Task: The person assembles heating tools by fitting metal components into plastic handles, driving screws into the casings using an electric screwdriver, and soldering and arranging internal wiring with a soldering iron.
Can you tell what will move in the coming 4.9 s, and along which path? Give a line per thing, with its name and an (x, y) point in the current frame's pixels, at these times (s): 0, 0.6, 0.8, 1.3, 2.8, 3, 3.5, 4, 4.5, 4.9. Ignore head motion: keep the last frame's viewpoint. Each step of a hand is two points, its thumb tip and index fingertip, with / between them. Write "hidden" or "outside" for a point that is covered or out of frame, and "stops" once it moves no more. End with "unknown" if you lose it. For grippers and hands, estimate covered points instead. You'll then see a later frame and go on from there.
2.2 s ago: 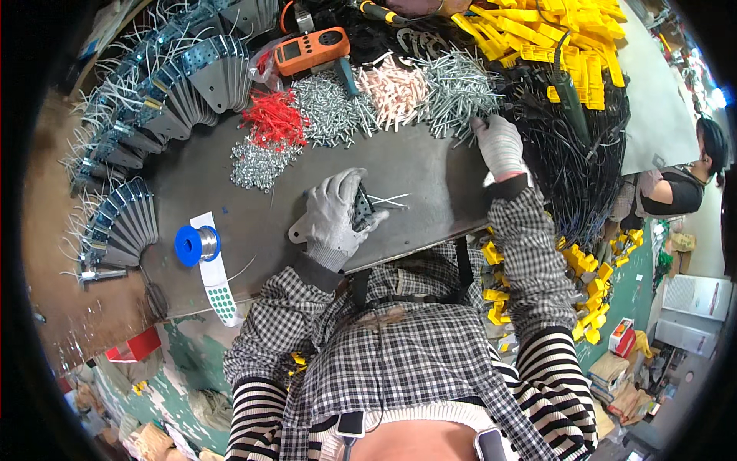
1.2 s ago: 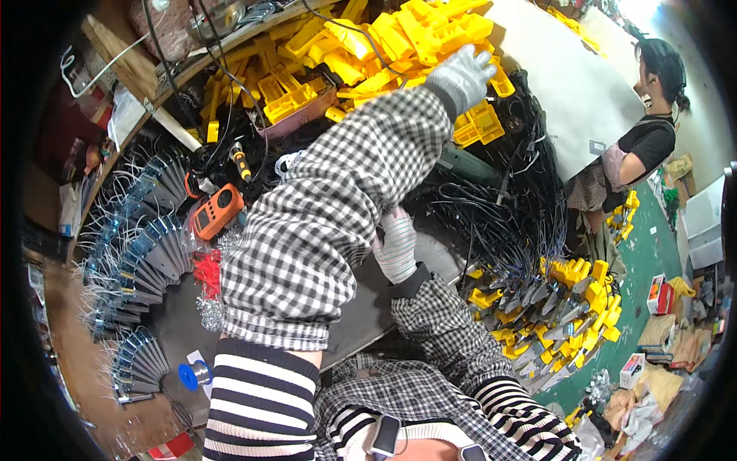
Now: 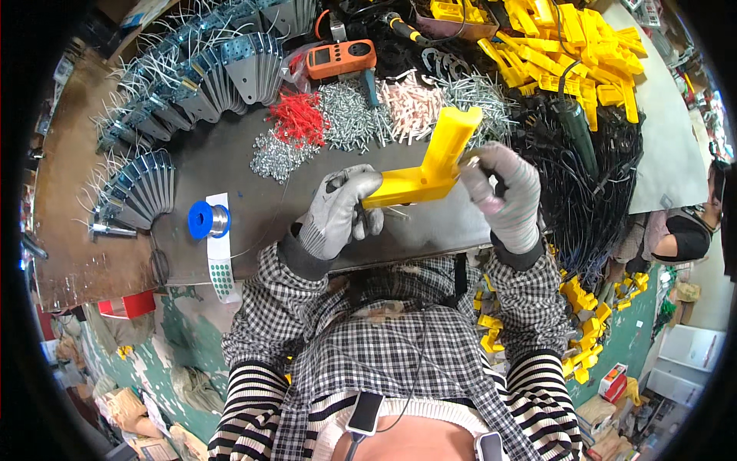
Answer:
gray perforated metal heating plate: (360, 212) (360, 212) (360, 212) (360, 212) (354, 227) (352, 228) (354, 226) (338, 222) stops
yellow plastic handle casing: (428, 173) (402, 157) (392, 156) (392, 157) (396, 202) (396, 205) (400, 204) (402, 200) (393, 204) (392, 205)
dark green electric screwdriver: (578, 136) (578, 136) (578, 136) (578, 136) (578, 136) (578, 136) (578, 136) (575, 126) (547, 151) (485, 168)
long silver screw: (472, 163) (442, 162) (414, 159) hidden hidden hidden hidden hidden hidden hidden
long silver screw: hidden hidden hidden (456, 172) hidden hidden hidden (408, 221) stops
left hand: (375, 170)/(387, 196) (364, 173)/(375, 186) (365, 178)/(369, 180) (344, 150)/(355, 163) (387, 237)/(367, 189) (387, 237)/(367, 189) (390, 239)/(370, 179) (385, 222)/(396, 183) stops
right hand: (465, 169)/(466, 160) (458, 149)/(454, 139) (428, 155)/(429, 147) (437, 152)/(437, 132) (426, 216)/(411, 191) (422, 216)/(410, 191) (426, 215)/(413, 189) (566, 138)/(576, 121) (585, 129)/(569, 113) (513, 139)/(496, 136)

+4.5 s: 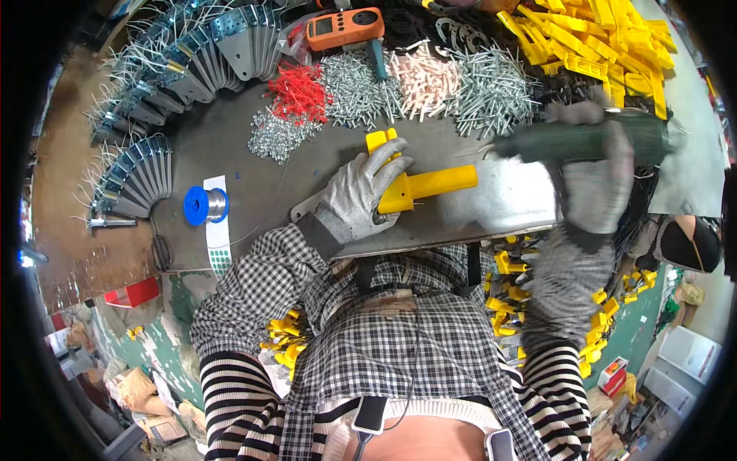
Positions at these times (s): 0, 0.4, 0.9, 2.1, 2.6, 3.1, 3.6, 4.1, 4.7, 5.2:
dark green electric screwdriver: (578, 142) (508, 152) (509, 153) (505, 159) (507, 159) (507, 158) (523, 158) (524, 182) (512, 187) (512, 190)
long silver screw: (419, 205) (420, 202) hidden hidden hidden hidden hidden (433, 194) (428, 196) (428, 197)
left hand: (394, 206)/(408, 161) (397, 206)/(409, 160) (284, 167)/(282, 156) (363, 190)/(362, 181) (373, 199)/(365, 181) (394, 218)/(369, 182) (304, 172)/(302, 156) (285, 158)/(287, 154) (367, 210)/(365, 200) (373, 214)/(367, 202)
right hand: (621, 124)/(604, 103) (540, 123)/(521, 118) (540, 123)/(520, 117) (545, 132)/(522, 126) (546, 134)/(532, 131) (537, 131)/(526, 134) (549, 130)/(538, 125) (555, 156)/(539, 148) (546, 163)/(531, 160) (546, 169)/(530, 162)

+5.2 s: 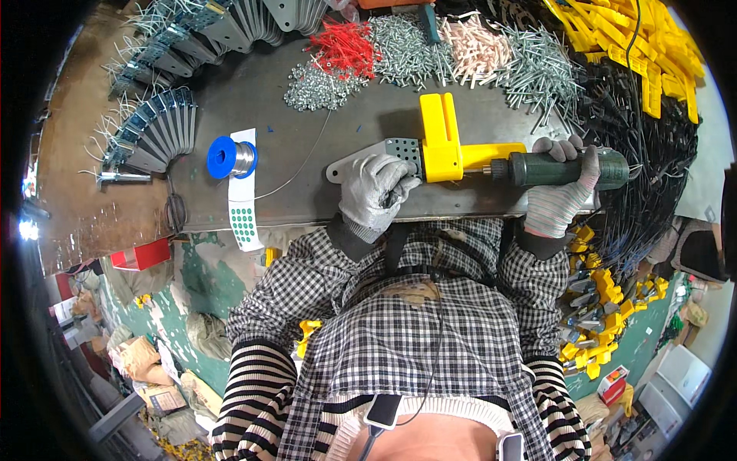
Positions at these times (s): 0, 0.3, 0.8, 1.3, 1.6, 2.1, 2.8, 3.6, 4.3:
gray perforated metal heating plate: (378, 160) (378, 160) (378, 160) (399, 158) (395, 165) (395, 163) (381, 146) (354, 136) (354, 136)
yellow plastic handle casing: (450, 153) (450, 153) (450, 153) (460, 150) (456, 159) (445, 170) (435, 147) stops
dark green electric screwdriver: (561, 169) (561, 170) (563, 166) (624, 158) (650, 62) (640, 107) stops
black power cord: hidden hidden hidden hidden hidden hidden (645, 159) (529, 173) (545, 147)
left hand: (411, 184)/(407, 170) (420, 186)/(412, 169) (426, 184)/(418, 167) (405, 182)/(406, 155) (380, 174)/(390, 146) (427, 141)/(430, 127) (386, 176)/(395, 116) (490, 227)/(493, 245) (462, 84)/(464, 71)
right hand: (595, 152)/(578, 144) (596, 150)/(580, 146) (596, 145)/(582, 142) (635, 133)/(622, 120) (641, 84)/(656, 82) (495, 151)/(489, 126) (646, 158)/(652, 152) (525, 196)/(524, 157) (511, 149)/(505, 148)

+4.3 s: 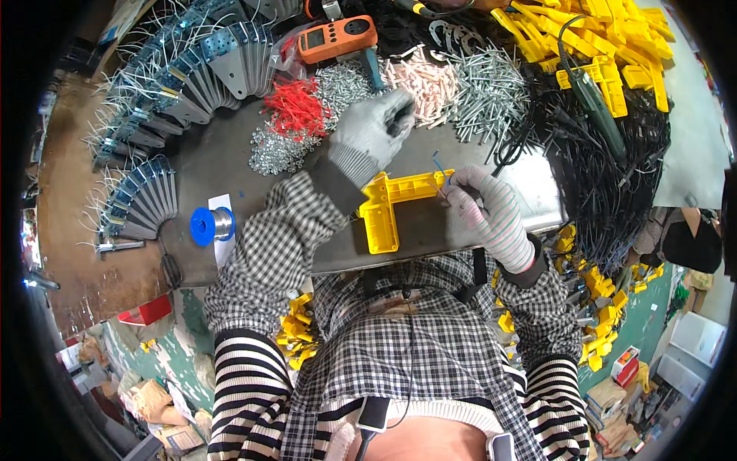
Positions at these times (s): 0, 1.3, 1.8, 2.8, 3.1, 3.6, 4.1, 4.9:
black power cord: (489, 182) (483, 184) (483, 191) (488, 168) (488, 175) (494, 184) (474, 175) (495, 198)
white insulating sleeve: hidden (413, 182) (430, 192) (444, 158) (446, 164) (466, 147) (399, 173) hidden
white insulating sleeve: hidden hidden hidden (388, 182) (395, 185) (395, 161) (395, 184) hidden
left hand: (407, 127)/(407, 113) (404, 179)/(405, 165) (432, 154)/(432, 146) (388, 170)/(395, 162) (390, 180)/(399, 170) (406, 179)/(411, 163) (408, 192)/(410, 152) (295, 202)/(292, 195)
right hand: (455, 190)/(450, 189) (445, 191)/(449, 183) (440, 207)/(443, 198) (457, 176)/(457, 178) (460, 183)/(460, 184) (465, 166)/(473, 166) (432, 195)/(421, 176) (450, 219)/(454, 214)

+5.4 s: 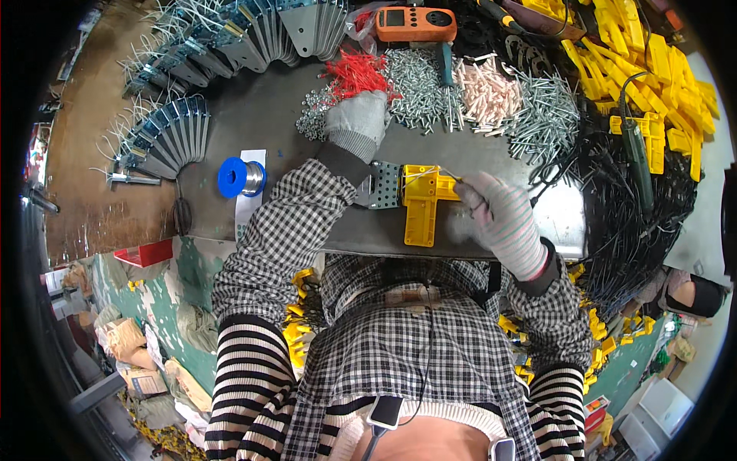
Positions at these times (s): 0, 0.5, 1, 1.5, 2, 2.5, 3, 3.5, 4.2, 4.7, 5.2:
black power cord: (524, 194) (518, 187) (521, 187) (523, 183) (525, 171) (527, 164) (524, 178) (507, 170) (503, 178) (508, 190) (506, 193)
small red wire piece: hidden hidden hidden (386, 112) (440, 125) (457, 135) hidden hidden hidden hidden hidden
small red wire piece: hidden hidden hidden hidden hidden hidden (373, 122) (403, 160) (399, 170) (394, 175) (393, 168)
left hand: (379, 113)/(373, 109) (395, 113)/(385, 108) (371, 123)/(363, 119) (377, 122)/(372, 118) (421, 150)/(424, 96) (452, 159)/(457, 153) (386, 129)/(384, 127) (406, 165)/(402, 154) (424, 172)/(424, 167) (417, 185)/(421, 183) (424, 189)/(427, 187)
right hand: (462, 192)/(469, 192) (448, 173)/(454, 171) (450, 167)/(453, 168) (453, 163)/(455, 161) (437, 141)/(438, 139) (473, 144)/(470, 143) (457, 177)/(452, 154) (447, 171)/(446, 155) (462, 176)/(462, 164) (456, 208)/(449, 194) (449, 193)/(442, 182)

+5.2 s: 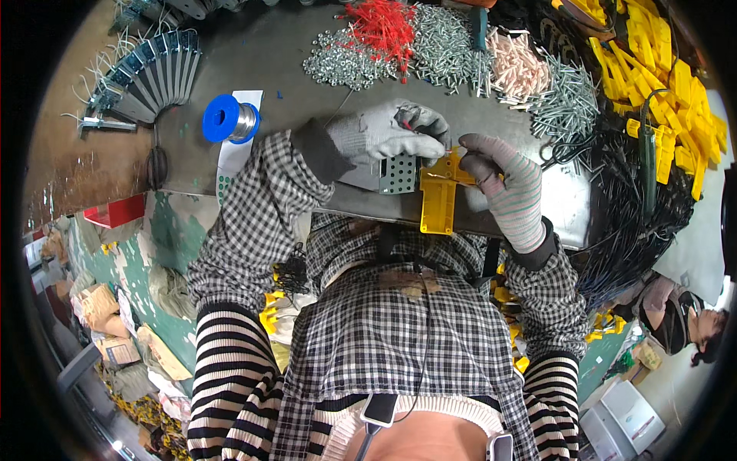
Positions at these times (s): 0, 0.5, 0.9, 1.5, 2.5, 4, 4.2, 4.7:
small red wire piece: (411, 124) (417, 119) (415, 127) (411, 142) (425, 152) (436, 172) (434, 148) (411, 117)
left hand: (445, 152)/(446, 150) (436, 161)/(442, 153) (436, 154)/(441, 151) (438, 150)/(440, 149) (446, 155)/(448, 146) (457, 159)/(463, 149) (449, 156)/(456, 150) (421, 124)/(422, 122)
right hand: (471, 161)/(466, 147) (453, 170)/(451, 156) (452, 172)/(451, 161) (454, 166)/(457, 155) (461, 162)/(467, 153) (478, 164)/(474, 172) (474, 167)/(482, 159) (447, 170)/(451, 157)

